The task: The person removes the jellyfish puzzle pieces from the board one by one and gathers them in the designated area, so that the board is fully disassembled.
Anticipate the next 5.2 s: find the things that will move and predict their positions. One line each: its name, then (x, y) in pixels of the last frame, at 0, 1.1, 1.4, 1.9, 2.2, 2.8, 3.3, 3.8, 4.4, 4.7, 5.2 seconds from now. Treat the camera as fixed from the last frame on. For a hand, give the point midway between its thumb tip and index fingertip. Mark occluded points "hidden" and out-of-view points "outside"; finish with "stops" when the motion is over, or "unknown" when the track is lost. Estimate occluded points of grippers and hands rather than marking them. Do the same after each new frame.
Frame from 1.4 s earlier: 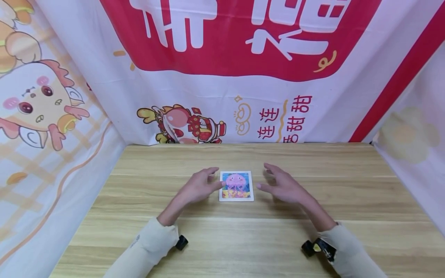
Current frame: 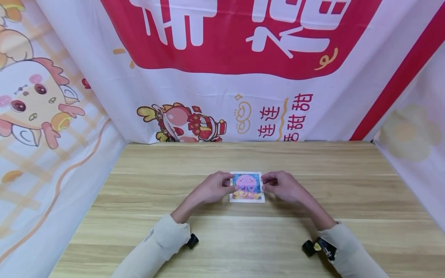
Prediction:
left hand: (233, 182) (233, 188) (233, 192) stops
right hand: (258, 183) (253, 179) (246, 177) (239, 176) (236, 177) (234, 178) (234, 178) (233, 179) (233, 177) (234, 177) (235, 174)

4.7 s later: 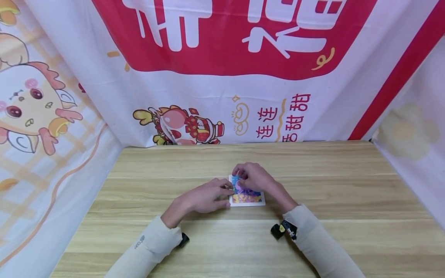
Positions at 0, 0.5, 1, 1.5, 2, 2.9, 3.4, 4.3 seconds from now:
blue corner puzzle piece: (236, 180) (237, 180) (241, 180) (255, 180) (267, 180) (267, 175) stops
right hand: (232, 179) (233, 176) (239, 176) (253, 176) (263, 175) (264, 171) stops

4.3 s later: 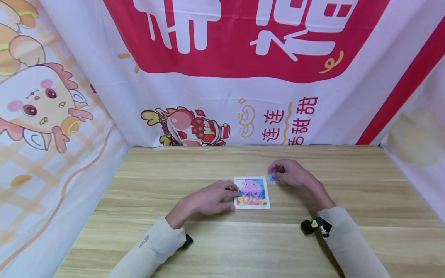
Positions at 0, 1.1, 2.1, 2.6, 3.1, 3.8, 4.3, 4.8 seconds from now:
pink jellyfish face puzzle piece: (251, 184) (251, 184) (250, 184) (250, 182) (250, 182) (251, 183) (261, 181) (274, 181)
right hand: (267, 174) (250, 181) (245, 182) (246, 182) (246, 179) (248, 177) (257, 176) (269, 175)

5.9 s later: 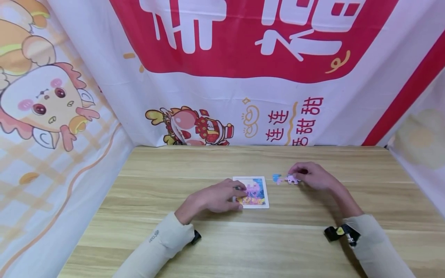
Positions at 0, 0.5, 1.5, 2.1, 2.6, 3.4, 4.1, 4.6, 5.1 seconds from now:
left hand: (242, 200) (242, 200) (243, 199) (243, 200) (244, 199) (250, 198) stops
right hand: (287, 175) (287, 174) (287, 174) (286, 175) (271, 175) (257, 181) stops

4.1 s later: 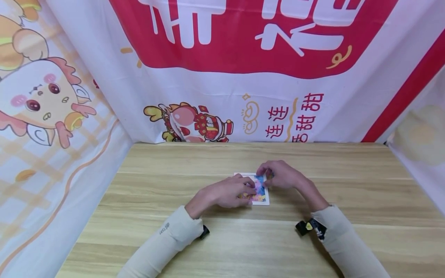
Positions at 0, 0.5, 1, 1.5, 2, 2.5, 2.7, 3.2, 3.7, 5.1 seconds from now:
blue and pink corner puzzle piece: (260, 179) (260, 179) (260, 179) (259, 179) (259, 179) (260, 177) (261, 177) (276, 177) (291, 175) (306, 175)
right hand: (257, 180) (257, 180) (256, 180) (255, 179) (255, 178) (257, 173) (259, 172) (272, 172) (284, 170) (301, 171)

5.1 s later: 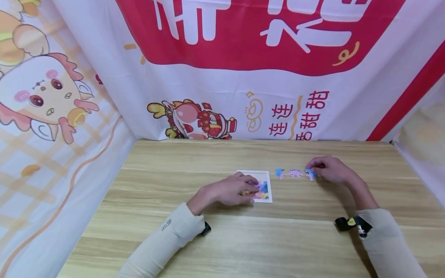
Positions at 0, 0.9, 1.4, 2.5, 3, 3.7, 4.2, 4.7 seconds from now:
left hand: (254, 195) (254, 195) (253, 194) (237, 205) stops
right hand: (305, 169) (305, 169) (300, 168) (256, 179) (244, 183) stops

